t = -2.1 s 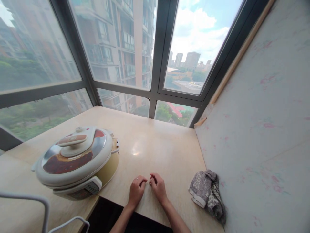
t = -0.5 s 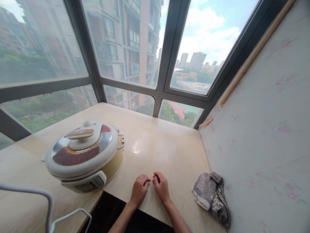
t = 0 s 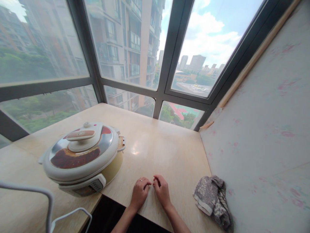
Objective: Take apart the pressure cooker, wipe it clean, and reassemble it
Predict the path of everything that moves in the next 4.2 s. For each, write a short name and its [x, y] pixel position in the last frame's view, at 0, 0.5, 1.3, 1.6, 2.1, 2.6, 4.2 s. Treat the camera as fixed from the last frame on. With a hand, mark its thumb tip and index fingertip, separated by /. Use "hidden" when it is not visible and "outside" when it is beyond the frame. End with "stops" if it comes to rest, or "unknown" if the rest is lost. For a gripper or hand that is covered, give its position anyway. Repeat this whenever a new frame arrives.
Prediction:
left hand: [146, 185]/[151, 187] [146, 185]/[151, 187] [147, 184]/[151, 187] [147, 184]/[151, 186] [148, 184]/[151, 186] [148, 184]/[151, 186] [135, 185]/[141, 185]

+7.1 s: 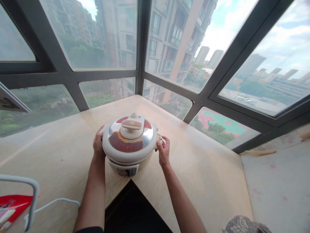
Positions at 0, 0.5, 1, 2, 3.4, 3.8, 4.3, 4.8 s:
cream pressure cooker body: [129, 165] [127, 167] [131, 175] [158, 185] [169, 186] stops
white and maroon cooker lid: [130, 134] [129, 135] [134, 141] [168, 153] [186, 157] stops
right hand: [158, 141]/[162, 138] [157, 141]/[162, 138] [163, 147]/[167, 142] [199, 166]/[202, 162] [232, 174]/[233, 167] [185, 149]/[186, 135] [186, 151]/[179, 140] [185, 148]/[179, 139]

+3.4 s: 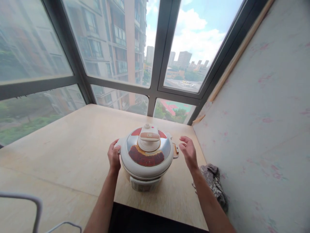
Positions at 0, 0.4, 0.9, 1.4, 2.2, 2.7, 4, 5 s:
cream pressure cooker body: [146, 181] [146, 181] [147, 180] [147, 179] [146, 181] [147, 181] [148, 176] [148, 171]
white and maroon cooker lid: [147, 148] [147, 148] [147, 148] [146, 148] [145, 149] [146, 149] [150, 136] [175, 133]
right hand: [180, 143]/[181, 138] [140, 141]/[138, 129] [142, 143]/[135, 136] [141, 141]/[134, 135] [140, 137]/[139, 131] [139, 140]/[141, 131] [146, 122]/[152, 125] unknown

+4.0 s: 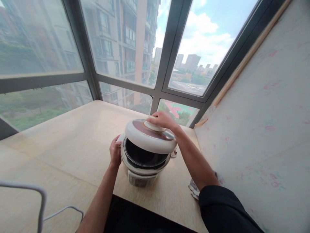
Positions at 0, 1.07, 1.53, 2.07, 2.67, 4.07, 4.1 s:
white and maroon cooker lid: [151, 134] [176, 134] [182, 134] [184, 139] stops
black inner pot: [145, 157] [145, 157] [145, 141] [147, 137] [151, 138] [146, 143] [146, 143]

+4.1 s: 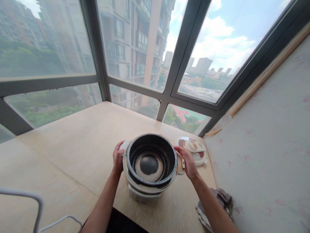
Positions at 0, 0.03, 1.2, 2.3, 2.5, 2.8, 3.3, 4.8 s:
cream pressure cooker body: [149, 183] [149, 184] [131, 180] stops
black inner pot: [151, 160] [151, 160] [137, 154] [138, 154] [138, 154] [138, 152] [140, 148] [208, 221]
left hand: [123, 149]/[125, 143] [123, 149]/[125, 143] [112, 143]/[114, 139] [112, 153]/[114, 146] [112, 152]/[114, 147] [115, 151]/[114, 144] [117, 149]/[116, 139] outside/[183, 208]
right hand: [182, 149]/[175, 147] [180, 150]/[174, 148] [165, 153]/[162, 149] [165, 156]/[160, 148] [165, 157]/[160, 148] [164, 157]/[162, 146] [166, 157]/[164, 145] outside

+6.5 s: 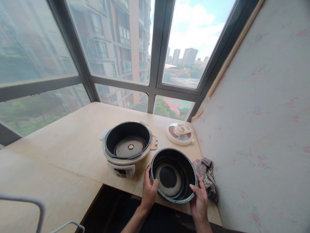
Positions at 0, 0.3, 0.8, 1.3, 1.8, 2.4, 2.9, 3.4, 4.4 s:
gray patterned cloth: [206, 177] [206, 177] [206, 177] [206, 177] [209, 183] [207, 180] [204, 174] [200, 167] [203, 165]
right hand: [192, 182]/[197, 172] [192, 181]/[197, 172] [200, 169]/[203, 161] [193, 169]/[188, 163] [202, 184]/[200, 173] [203, 177]/[202, 170] [195, 170]/[199, 165] [193, 165]/[194, 159] [202, 155]/[205, 148]

